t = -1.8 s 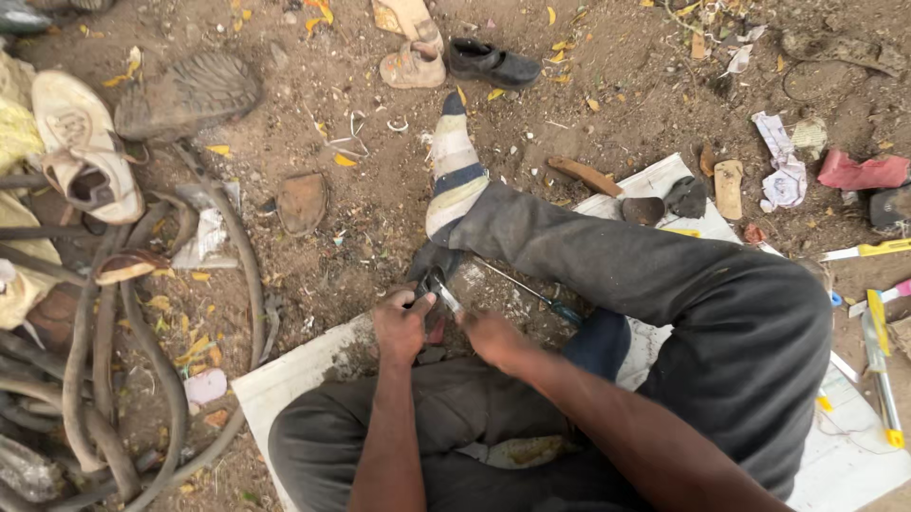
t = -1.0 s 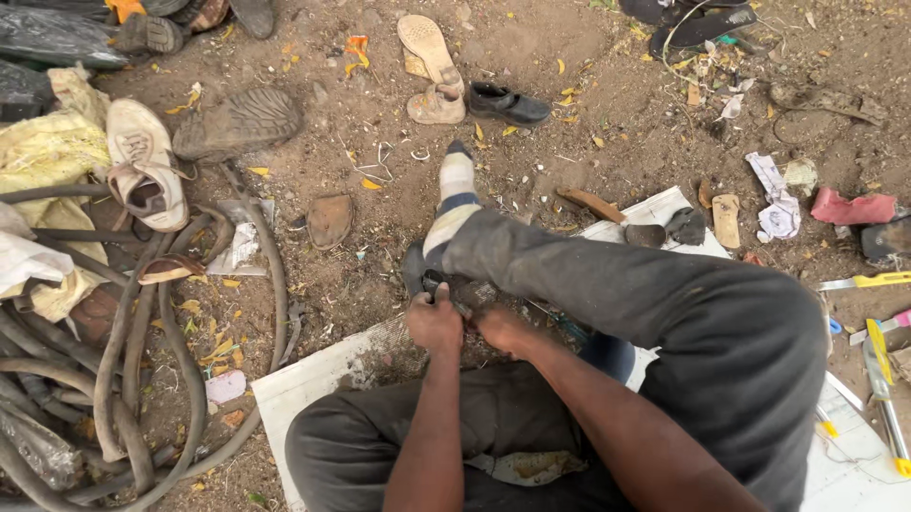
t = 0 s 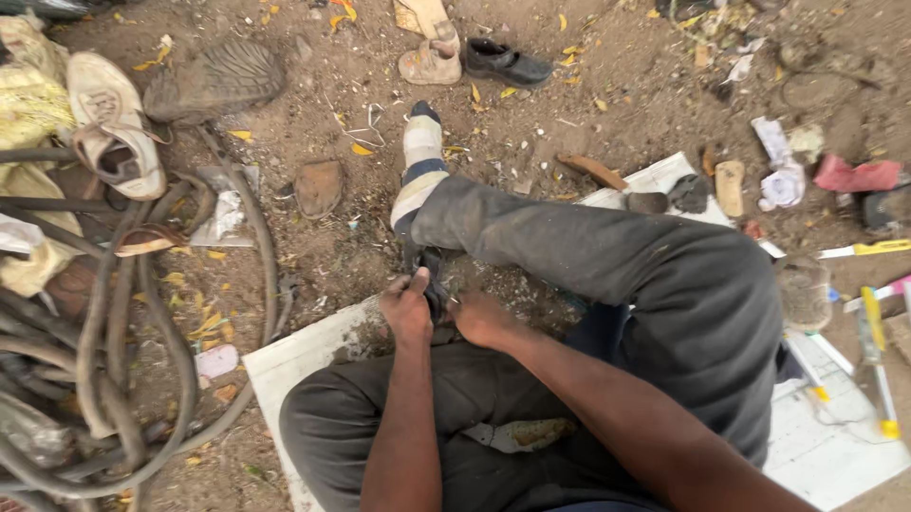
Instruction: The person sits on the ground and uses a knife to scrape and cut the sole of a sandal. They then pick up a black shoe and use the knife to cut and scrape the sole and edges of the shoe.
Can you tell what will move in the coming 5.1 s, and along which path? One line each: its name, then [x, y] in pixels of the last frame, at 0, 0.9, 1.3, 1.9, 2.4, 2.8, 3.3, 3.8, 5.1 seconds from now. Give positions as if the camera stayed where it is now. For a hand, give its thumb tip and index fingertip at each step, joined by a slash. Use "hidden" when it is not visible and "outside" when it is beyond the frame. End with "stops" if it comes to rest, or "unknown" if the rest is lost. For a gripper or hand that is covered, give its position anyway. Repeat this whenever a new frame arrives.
knife with orange handle: [448, 303] [455, 357] [445, 356] [505, 340] [494, 341] [498, 337] [516, 315] [476, 274] [459, 310]
worn black shoe: [423, 270] [431, 283] [425, 281] [476, 285] [477, 277] [476, 279] [442, 278] [402, 270] [406, 274]
left hand: [423, 274]/[416, 294] [406, 273]/[402, 284] [397, 273]/[412, 274] [489, 290]/[485, 289] [476, 286]/[478, 286] [483, 320]/[482, 306] [479, 309]/[480, 304] [452, 259]/[439, 248] [420, 260]/[417, 265]
right hand: [457, 310]/[462, 320] [453, 365]/[457, 370] [442, 372]/[445, 389] [500, 346]/[498, 356] [481, 346]/[489, 344] [494, 345]/[495, 360] [523, 330]/[540, 334] [485, 285]/[497, 292] [458, 319]/[462, 312]

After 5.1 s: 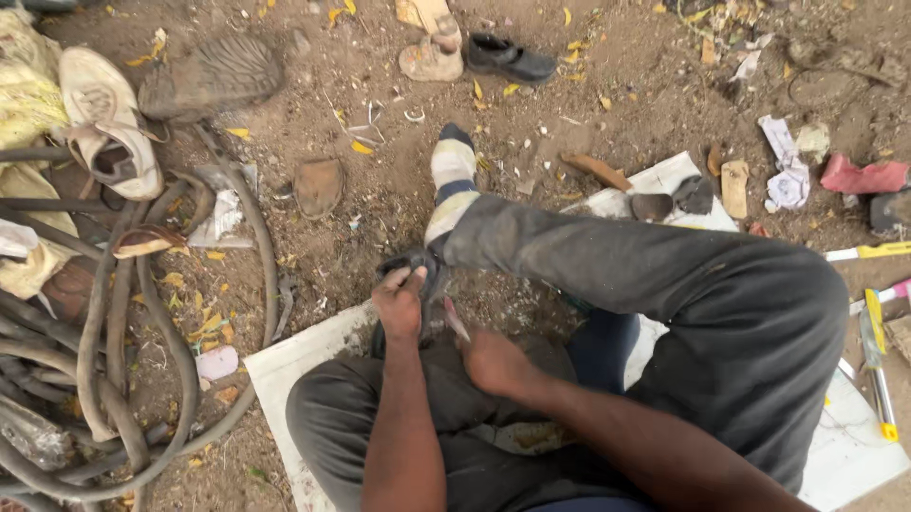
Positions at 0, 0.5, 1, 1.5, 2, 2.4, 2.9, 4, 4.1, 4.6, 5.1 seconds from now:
knife with orange handle: [460, 327] [452, 347] [449, 322] [472, 334] [473, 357] [471, 366] [463, 361] [479, 339] [458, 320] [442, 342] [490, 329]
worn black shoe: [406, 289] [409, 283] [403, 288] [416, 279] [417, 295] [419, 293] [425, 302] [399, 313] [396, 313] [377, 319] [353, 349]
left hand: [420, 275]/[417, 279] [411, 266]/[406, 266] [421, 329]/[403, 323] [435, 297]/[425, 304] [431, 302]/[426, 308] [436, 298]/[434, 303] [428, 303]/[425, 294] [409, 332]/[407, 336] [403, 336]/[403, 340] [401, 337]/[395, 346] [375, 366]/[374, 364]
right hand: [459, 337]/[463, 329] [458, 367]/[472, 370] [450, 333]/[461, 337] [471, 345]/[479, 347] [474, 369]/[484, 375] [477, 381]/[483, 383] [463, 378]/[472, 390] [497, 369]/[492, 337] [473, 341]/[466, 321] [459, 354]/[455, 358] [514, 349]/[518, 357]

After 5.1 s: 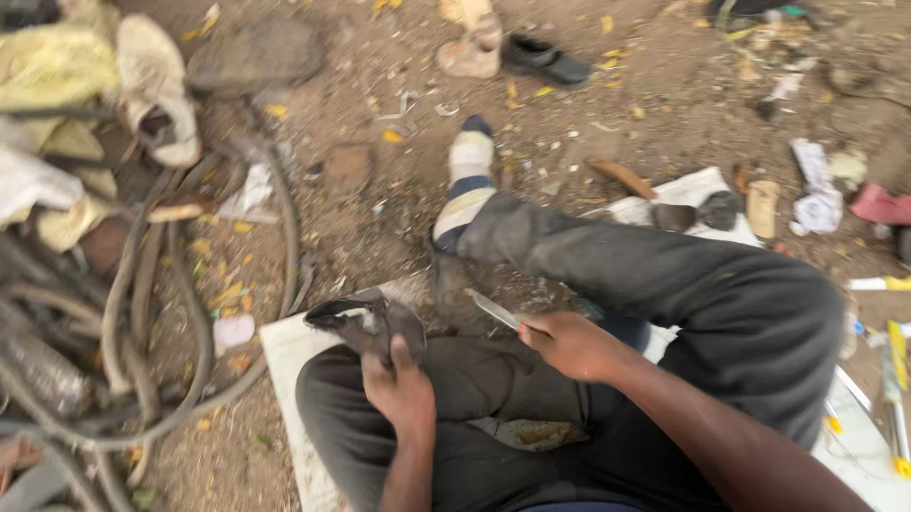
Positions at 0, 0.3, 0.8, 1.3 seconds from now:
knife with orange handle: [505, 316] [469, 332] [488, 339] [466, 332]
worn black shoe: [373, 321] [412, 265] [408, 270] [407, 270]
left hand: [393, 339]/[392, 338] [422, 281]/[411, 284] [425, 289]/[409, 292] [422, 292]/[414, 290]
right hand: [527, 335]/[530, 345] [477, 345]/[478, 337] [504, 352]/[500, 362] [478, 354]/[482, 345]

